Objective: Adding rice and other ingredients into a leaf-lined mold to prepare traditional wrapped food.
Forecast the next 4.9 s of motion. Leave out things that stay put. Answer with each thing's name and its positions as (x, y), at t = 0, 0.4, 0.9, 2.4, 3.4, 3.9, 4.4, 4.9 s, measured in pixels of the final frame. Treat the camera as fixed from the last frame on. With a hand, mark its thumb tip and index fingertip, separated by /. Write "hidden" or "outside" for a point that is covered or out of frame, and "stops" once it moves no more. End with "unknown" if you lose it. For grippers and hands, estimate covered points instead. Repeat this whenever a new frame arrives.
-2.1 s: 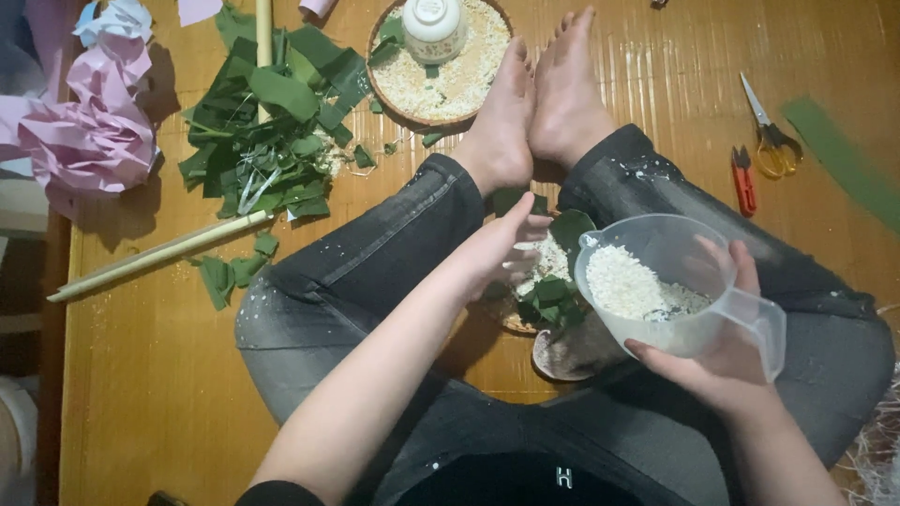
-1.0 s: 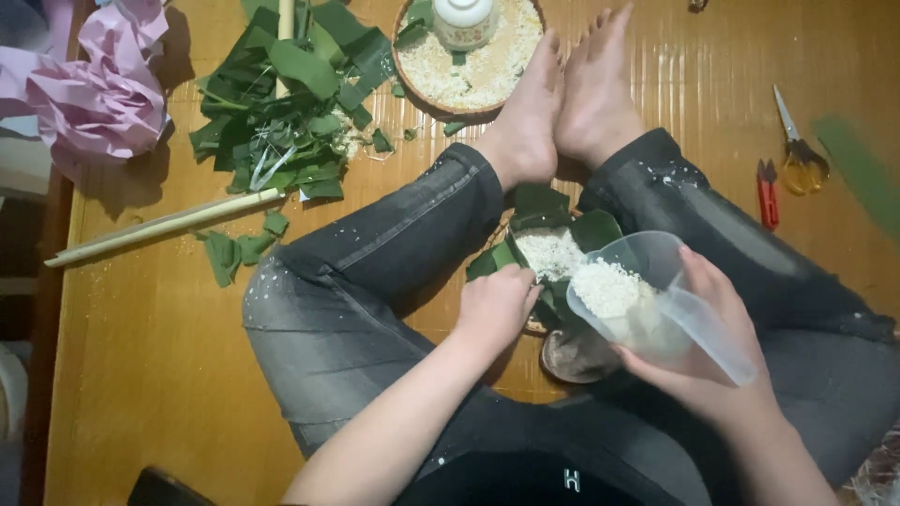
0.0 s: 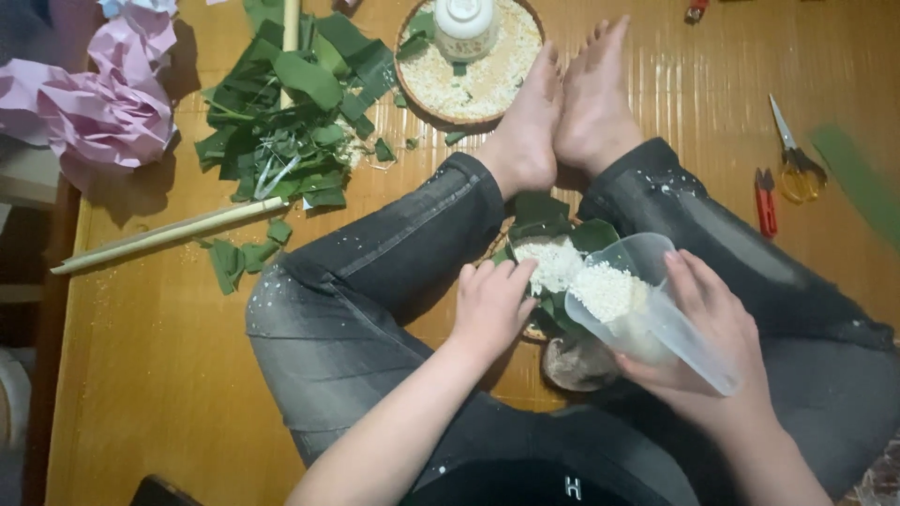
clear plastic measuring jug with rice: (633, 302) (621, 286) (624, 294) (868, 152) outside outside stops
left hand: (527, 298)/(529, 260) (536, 298)/(518, 277) (540, 301)/(517, 278) (515, 248)/(487, 204) (490, 185)/(459, 162) (483, 191)/(478, 165) (522, 252)/(513, 242) (534, 260)/(525, 234)
right hand: (616, 346)/(667, 245) (606, 341)/(647, 238) (610, 343)/(655, 242) (789, 235)/outside (621, 87)/(679, 84) (718, 248)/(713, 227) (618, 266)/(613, 242) (575, 275)/(561, 249)

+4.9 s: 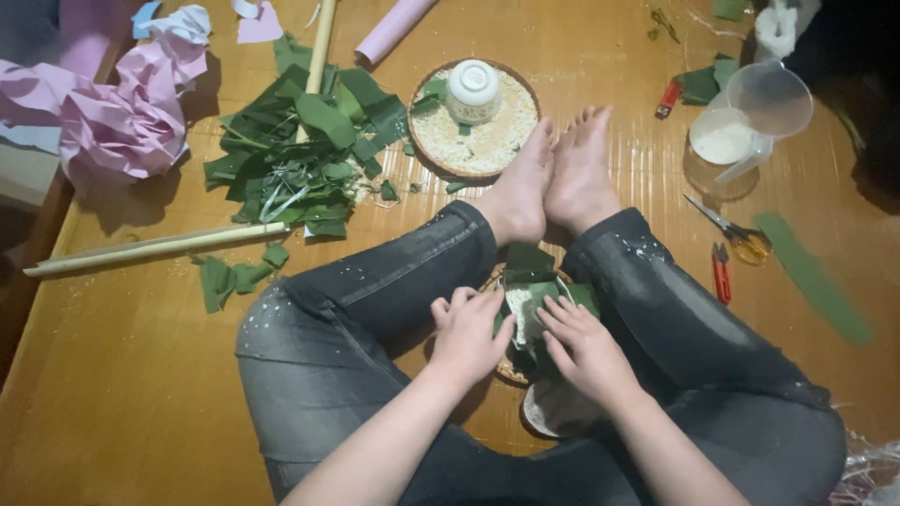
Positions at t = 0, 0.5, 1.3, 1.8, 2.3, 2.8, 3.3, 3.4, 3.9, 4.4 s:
left hand: (512, 317)/(504, 293) (529, 331)/(518, 304) (514, 338)/(528, 302) (511, 337)/(522, 304) (503, 339)/(527, 315) (520, 338)/(528, 315) (523, 342)/(529, 308) (530, 337)/(529, 313) (526, 323)/(526, 279) (524, 322)/(526, 292)
right hand: (547, 335)/(535, 309) (543, 329)/(531, 304) (532, 337)/(525, 305) (534, 333)/(532, 313) (553, 368)/(549, 331) (563, 352)/(561, 340) (542, 315)/(548, 303) (540, 313)/(551, 284) (538, 318)/(536, 276) (554, 320)/(551, 290)

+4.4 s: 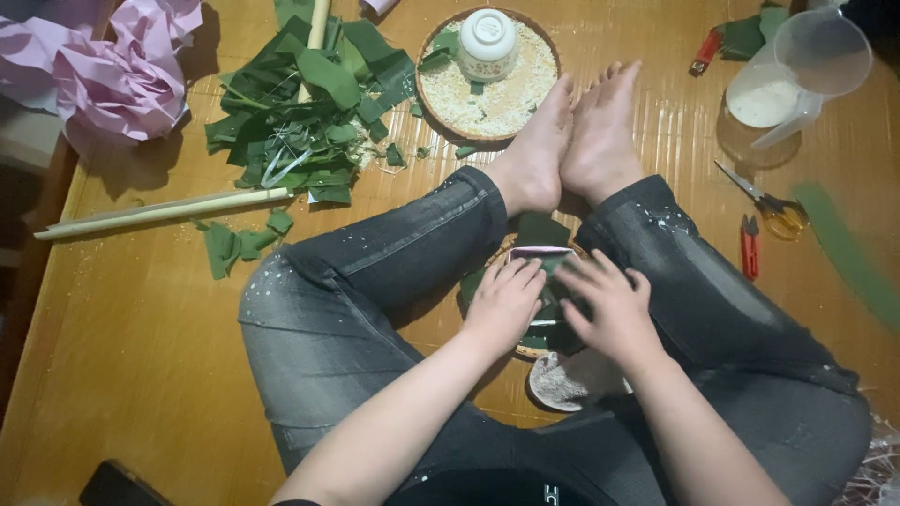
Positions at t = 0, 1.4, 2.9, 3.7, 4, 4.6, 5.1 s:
left hand: (540, 303)/(543, 272) (524, 355)/(523, 281) (542, 303)/(552, 292) (482, 316)/(472, 305) (486, 320)/(445, 302) (470, 270)/(501, 276) (484, 241)/(513, 258)
right hand: (571, 302)/(570, 270) (560, 340)/(552, 289) (560, 317)/(558, 274) (510, 331)/(518, 258) (509, 322)/(518, 260) (514, 317)/(518, 256) (514, 312)/(523, 256)

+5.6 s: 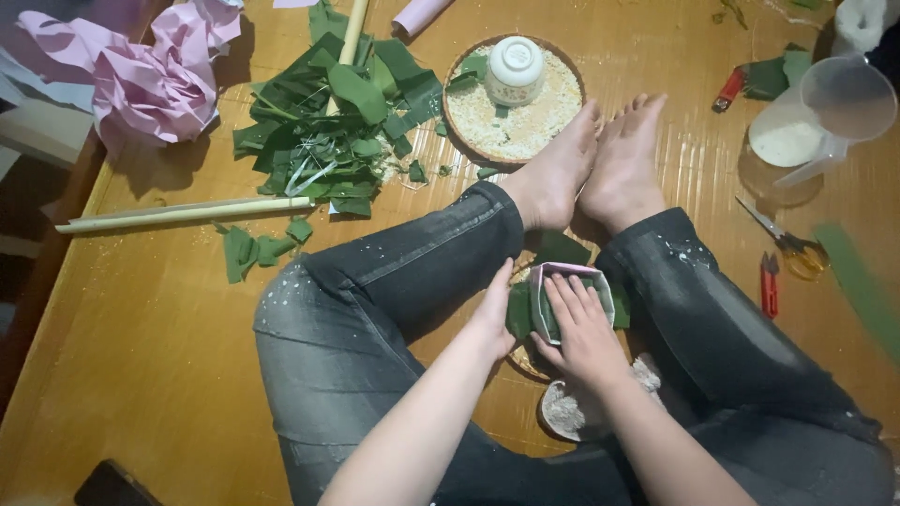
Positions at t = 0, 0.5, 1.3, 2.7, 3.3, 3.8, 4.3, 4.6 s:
left hand: (506, 257)/(542, 279) (513, 260)/(539, 272) (501, 264)/(548, 275) (505, 259)/(559, 283) (514, 245)/(583, 271) (629, 321)/(569, 302) (620, 341)/(570, 296) (620, 332)/(568, 293)
right hand: (534, 338)/(548, 280) (535, 339)/(549, 282) (547, 352)/(545, 283) (543, 362)/(541, 291) (577, 334)/(581, 297) (574, 316)/(574, 289) (593, 307)/(589, 295) (593, 288)/(588, 286)

